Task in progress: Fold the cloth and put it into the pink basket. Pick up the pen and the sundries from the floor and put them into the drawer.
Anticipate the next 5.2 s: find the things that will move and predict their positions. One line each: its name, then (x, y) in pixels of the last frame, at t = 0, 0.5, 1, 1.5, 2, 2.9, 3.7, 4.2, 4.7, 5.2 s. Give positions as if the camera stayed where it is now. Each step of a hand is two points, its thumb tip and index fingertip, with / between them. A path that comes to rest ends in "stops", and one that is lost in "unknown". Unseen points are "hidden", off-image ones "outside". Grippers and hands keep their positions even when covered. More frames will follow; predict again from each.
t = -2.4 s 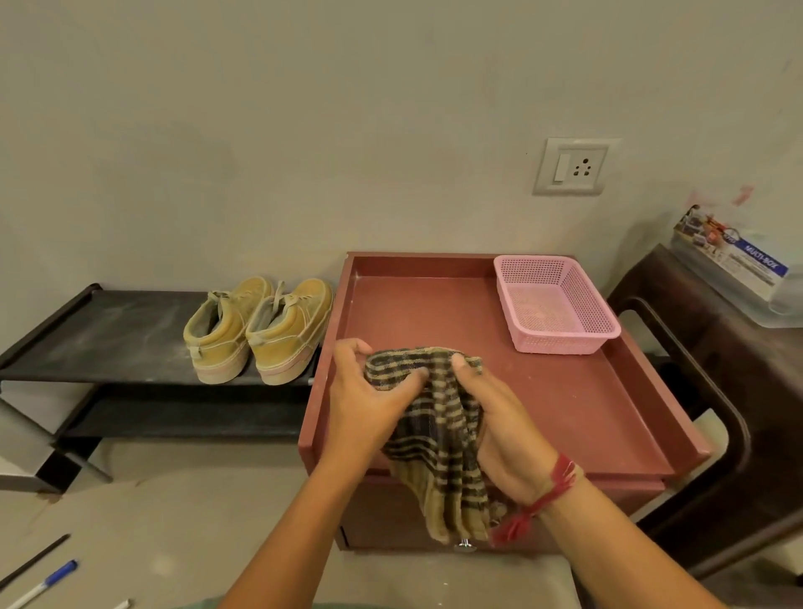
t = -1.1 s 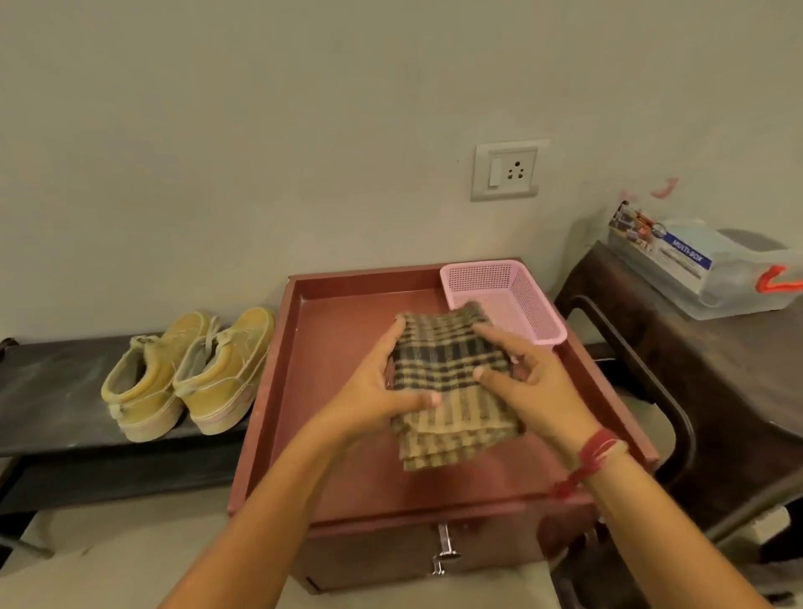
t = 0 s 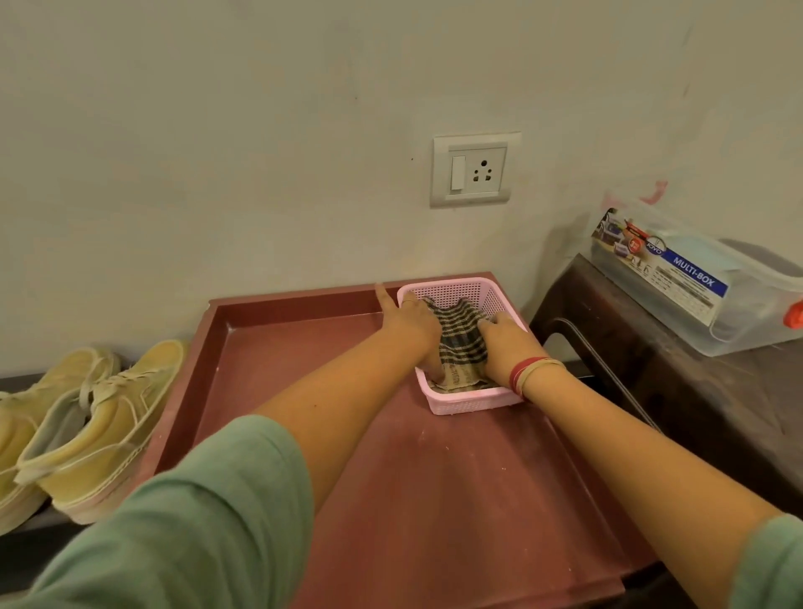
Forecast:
left hand: (443, 375)/(424, 318) (451, 358)/(422, 356) (356, 526)/(329, 440) (70, 604)/(70, 579) unknown
right hand: (482, 354)/(473, 329) (471, 368)/(457, 361) (477, 492)/(454, 479) (336, 511)/(337, 500) outside unknown

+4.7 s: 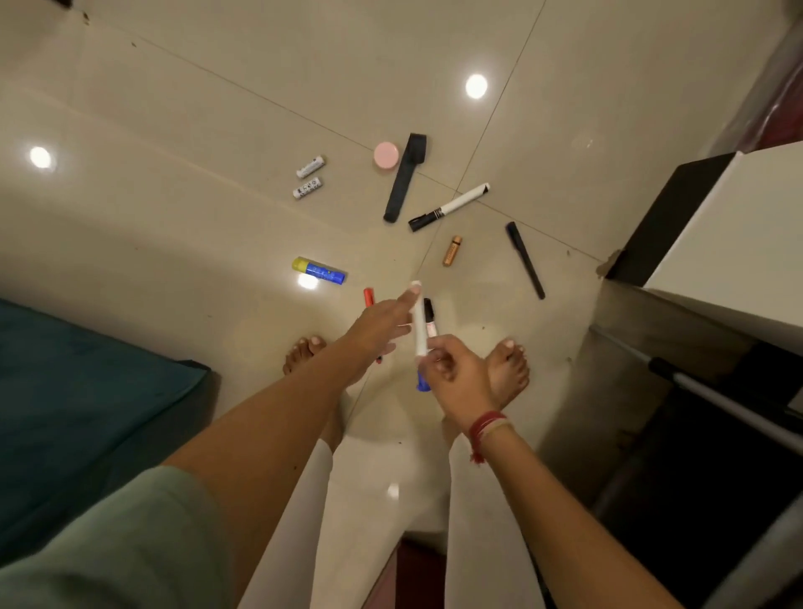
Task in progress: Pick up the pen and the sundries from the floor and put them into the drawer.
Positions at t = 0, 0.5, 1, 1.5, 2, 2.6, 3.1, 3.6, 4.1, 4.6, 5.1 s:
white marker with blue cap: (420, 337) (362, 338) (351, 333) (347, 292) (364, 277) (381, 276) (316, 296) (283, 324) (244, 339) (74, 403) hidden
white marker with black cap and red label: (430, 324) (435, 329) (356, 330) (331, 301) (353, 288) (371, 290) (307, 319) (281, 356) (253, 355) hidden hidden
white marker with black cap: (449, 207) (449, 207) (449, 207) (449, 209) (417, 253) (373, 289) (316, 322) (297, 352) (276, 356) (30, 492) hidden
dark pen: (524, 260) (524, 260) (524, 260) (524, 260) (524, 260) (526, 258) (370, 280) (296, 330) (274, 337) (13, 476) hidden
black pen with red cap: (373, 314) (373, 314) (373, 314) (373, 314) (373, 314) (373, 314) (373, 314) (370, 316) (383, 302) (194, 395) hidden
left hand: (415, 289)/(418, 307) (378, 305)/(380, 316) (374, 314)/(357, 308) (365, 274)/(365, 273) (371, 235)/(383, 253) (419, 248)/(402, 264) (338, 276)/(332, 285) (312, 316)/(297, 321) (282, 335)/(287, 316) outside/(67, 435) unknown
right hand: (421, 362)/(422, 354) (434, 359)/(458, 345) (350, 370)/(360, 364) (481, 201)/(463, 181) (427, 281)/(426, 278) (536, 279)/(554, 270) (374, 305)/(376, 306) (347, 329)/(354, 332) (364, 316)/(366, 314) outside unknown

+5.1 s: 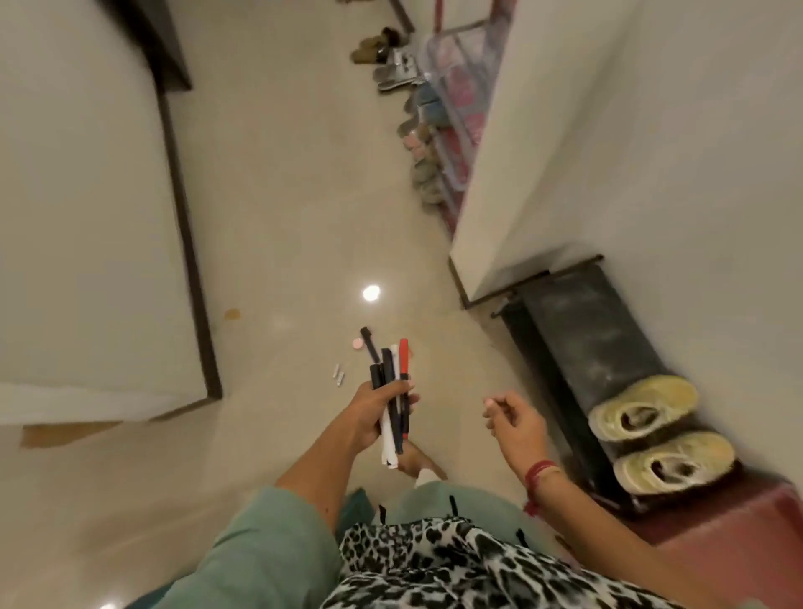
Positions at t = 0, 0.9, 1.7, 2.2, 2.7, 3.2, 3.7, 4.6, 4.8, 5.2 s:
white marker with black cap: (385, 417) outside outside outside outside outside outside outside outside outside
dark pen: (391, 396) outside outside outside outside outside outside outside outside outside
black pen with red cap: (404, 383) outside outside outside outside outside outside outside outside outside
left hand: (413, 386)/(411, 384) outside outside outside outside outside outside outside outside outside
right hand: (488, 403)/(484, 406) outside outside outside outside outside outside outside outside outside

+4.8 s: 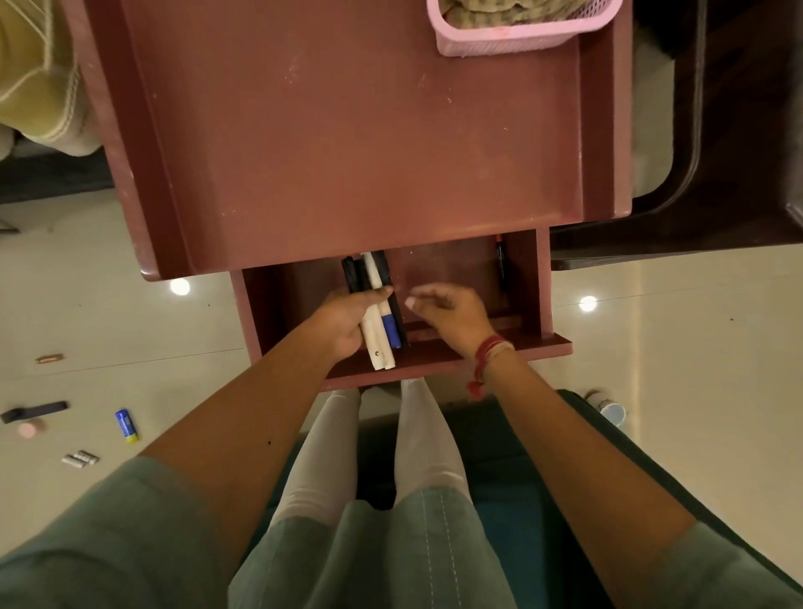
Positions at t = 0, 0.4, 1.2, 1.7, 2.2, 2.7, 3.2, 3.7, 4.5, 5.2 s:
white marker with blue cap: (383, 301) (396, 299) (416, 293) (476, 266) (483, 261) stops
white marker with black cap and red label: (378, 314) (387, 313) (400, 306) (389, 308) (394, 306) (418, 297) (474, 262) stops
white marker with black cap: (365, 314) (377, 313) (388, 306) (376, 308) (379, 307) (375, 309) (365, 314) (396, 302) (464, 269) (467, 297)
dark pen: (391, 296) (418, 292) (493, 261) stops
left hand: (395, 293)/(391, 291) (409, 291)/(405, 287) (421, 285)/(411, 281) (400, 279)/(407, 279) (394, 281)/(401, 277) (386, 281)/(393, 277) (357, 279)/(385, 285) (394, 273)/(397, 271) (351, 288)/(357, 284) (257, 407)/(272, 405)
right hand: (410, 300)/(411, 290) (413, 295)/(417, 291) (415, 301)/(415, 292) (475, 277)/(483, 275) (477, 268)/(489, 263) (415, 309)/(420, 303) (472, 274)/(488, 270) (401, 317)/(405, 306) (464, 260)/(471, 263) (441, 404)/(437, 408)

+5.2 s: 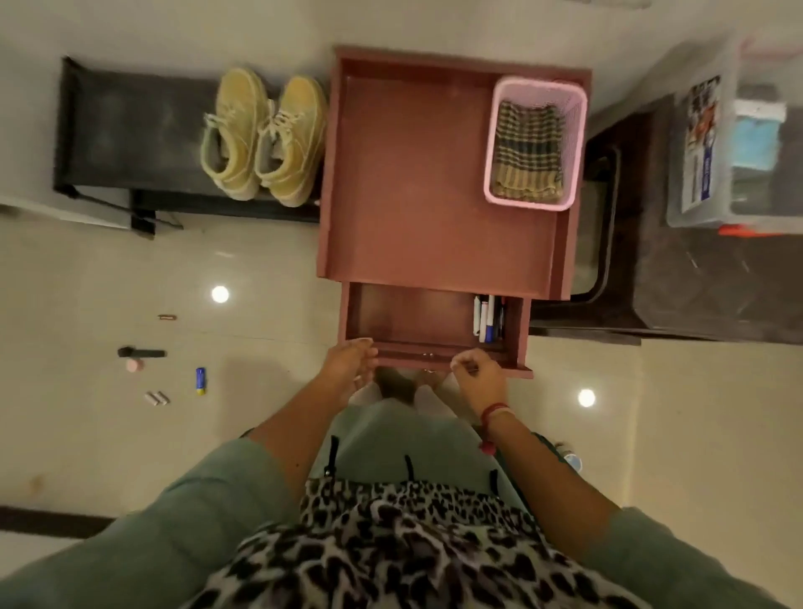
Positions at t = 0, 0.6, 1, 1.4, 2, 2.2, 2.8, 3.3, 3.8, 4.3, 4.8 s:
copper battery: (167, 316) (167, 316) (167, 316) (167, 316) (167, 316) (167, 316) (142, 383) (197, 409) (190, 411) (184, 413) (177, 414)
blue glue stick with yellow cap: (201, 380) (201, 380) (201, 380) (201, 380) (201, 380) (201, 380) (201, 380) (200, 383) (204, 413) (205, 420) (201, 412)
left hand: (370, 342)/(375, 344) (112, 368)/(118, 369) outside outside (96, 417)/(89, 419) (158, 381)/(156, 379) (144, 402)/(150, 396) (188, 423)/(184, 417) (181, 444)/(188, 422) (165, 434)/(173, 430) (161, 435)/(163, 422)
right hand: (454, 365)/(452, 366) (264, 283)/(259, 285) outside outside (81, 323)/(89, 319) (172, 323)/(173, 310) (139, 383)/(136, 382) (183, 390)/(181, 392) (189, 419)/(179, 424) (150, 401)/(149, 407) (148, 421)/(140, 422)

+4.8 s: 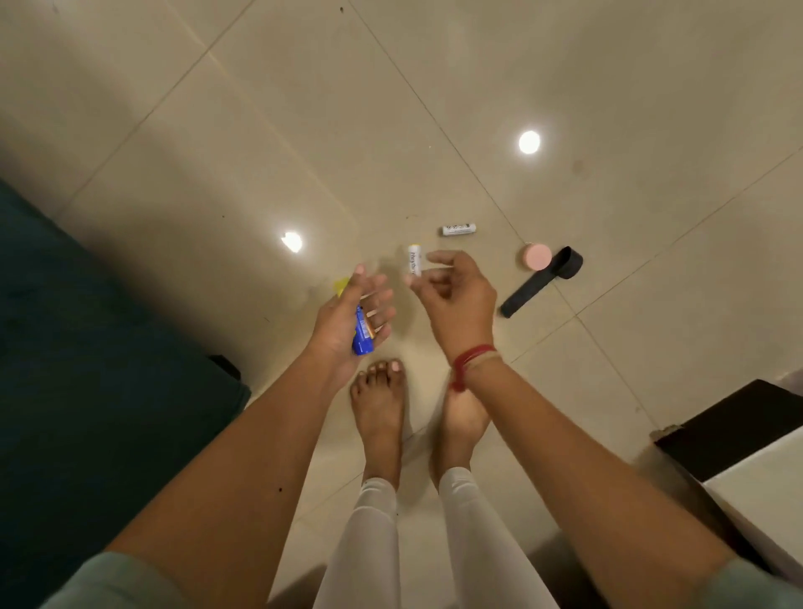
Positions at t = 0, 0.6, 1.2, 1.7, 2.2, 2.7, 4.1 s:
blue glue stick with yellow cap: (355, 321) (375, 286) (424, 273) (417, 287) (417, 280) (425, 339) hidden
white battery: (414, 262) (386, 291) hidden hidden hidden hidden hidden
white battery: (458, 230) (456, 229) (443, 253) (441, 270) (439, 266) (455, 323) hidden
small round pink container: (537, 256) (537, 256) (537, 256) (529, 254) (466, 285) (490, 350) hidden
black strap: (541, 281) (541, 281) (541, 281) (541, 281) (541, 281) (603, 325) hidden
left hand: (365, 266)/(389, 282) (403, 254)/(397, 268) (481, 253)/(461, 261) (478, 271)/(461, 272) (479, 274)/(460, 266) (506, 342)/(489, 322) unknown
right hand: (410, 277)/(423, 263) (487, 225)/(470, 201) (465, 281)/(463, 275) (530, 261)/(543, 226) (535, 280)/(571, 279) (596, 334)/(604, 326) unknown

